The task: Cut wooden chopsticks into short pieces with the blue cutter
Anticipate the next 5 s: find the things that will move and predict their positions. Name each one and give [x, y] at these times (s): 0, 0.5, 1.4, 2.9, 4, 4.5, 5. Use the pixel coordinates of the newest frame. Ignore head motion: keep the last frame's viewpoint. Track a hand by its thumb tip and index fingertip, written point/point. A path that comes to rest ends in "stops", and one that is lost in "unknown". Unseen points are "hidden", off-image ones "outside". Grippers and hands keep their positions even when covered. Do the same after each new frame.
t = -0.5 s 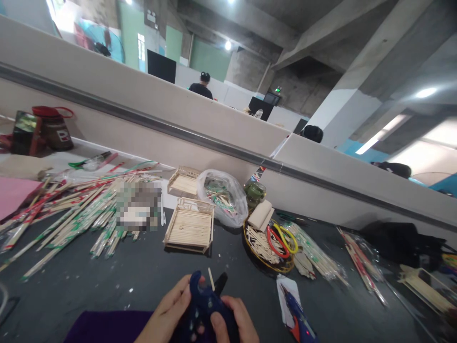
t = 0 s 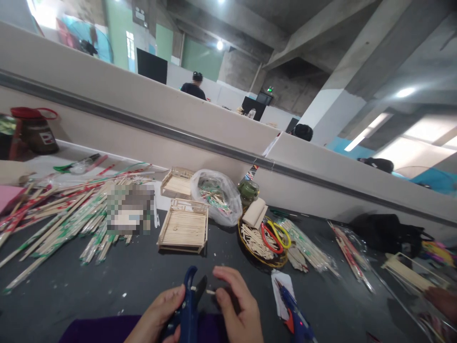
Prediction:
blue cutter: [189, 307] [191, 308] [194, 316] [195, 324] [196, 321] [197, 325] [193, 325]
short wooden chopstick piece: [207, 292] hidden hidden [200, 315] [201, 308] hidden hidden
left hand: [187, 286]/[191, 312] [194, 292]/[194, 316] [190, 303]/[187, 325] [194, 308]/[193, 335] [196, 304]/[197, 333] [192, 311]/[189, 336] [202, 301]/[195, 333]
right hand: [220, 291]/[213, 281] [206, 298]/[197, 307] [208, 312]/[194, 324] [210, 323]/[192, 330] [212, 315]/[199, 334] [208, 323]/[196, 332] [204, 315]/[194, 308]

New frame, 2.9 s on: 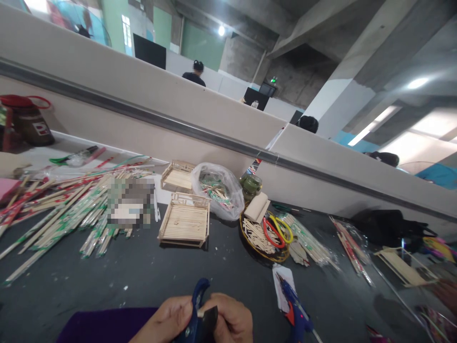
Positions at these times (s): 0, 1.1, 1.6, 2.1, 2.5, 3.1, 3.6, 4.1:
blue cutter: [196, 319] [197, 316] [198, 319] [195, 318] [194, 309] [201, 300] [205, 302] [187, 331]
short wooden chopstick piece: [201, 312] [202, 305] hidden hidden hidden [235, 266] [224, 274] [195, 290]
left hand: [195, 304]/[195, 330] [197, 300]/[199, 328] [193, 307]/[190, 330] [203, 296]/[196, 326] [196, 287]/[199, 320] [195, 282]/[194, 304] [201, 300]/[192, 318] [199, 295]/[200, 299]
right hand: [212, 320]/[193, 325] [213, 313]/[200, 330] [210, 322]/[197, 329] [205, 311]/[195, 304] [214, 294]/[210, 310] [242, 272]/[233, 281] [233, 275]/[222, 291] [203, 288]/[199, 310]

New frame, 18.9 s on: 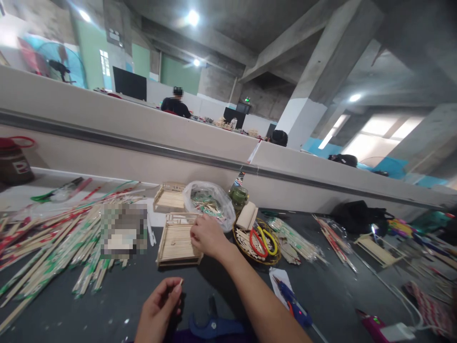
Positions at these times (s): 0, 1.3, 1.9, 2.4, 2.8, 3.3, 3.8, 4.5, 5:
blue cutter: [214, 326] [214, 326] [214, 326] [214, 326] [214, 326] [214, 326] [213, 320] [213, 312] [207, 316]
short wooden chopstick piece: [181, 283] [182, 282] [183, 282] [182, 282] [190, 288] [194, 289] [193, 288] hidden hidden
left hand: [185, 284]/[184, 284] [184, 285]/[183, 282] [184, 285]/[183, 283] [184, 287]/[184, 280] [193, 292]/[195, 288] [198, 296]/[198, 293] [197, 295]/[194, 291] [199, 301]/[198, 301] [202, 307]/[204, 306]
right hand: [193, 237]/[193, 240] [200, 248]/[201, 247] [195, 241]/[197, 244] [207, 249]/[203, 251] [200, 282]/[193, 277] [218, 308]/[223, 304] unknown

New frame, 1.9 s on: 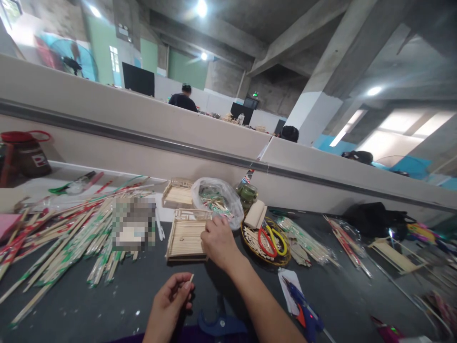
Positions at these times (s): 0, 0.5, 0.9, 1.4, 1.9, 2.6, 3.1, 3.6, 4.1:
blue cutter: [222, 324] [222, 324] [222, 324] [222, 324] [222, 318] [221, 310] [215, 314] [215, 316] [215, 321]
short wooden chopstick piece: [191, 278] [190, 279] [199, 285] [203, 287] [202, 286] hidden hidden hidden hidden
left hand: [193, 282]/[192, 279] [193, 284]/[192, 276] [202, 290]/[203, 285] [207, 294]/[207, 290] [206, 293]/[203, 289] [208, 299]/[207, 299] [212, 306]/[213, 305] [209, 312]/[214, 316] [209, 314]/[215, 321]
right hand: [203, 238]/[205, 241] [216, 247]/[212, 249] [209, 280]/[202, 275] [227, 307]/[232, 303] unknown

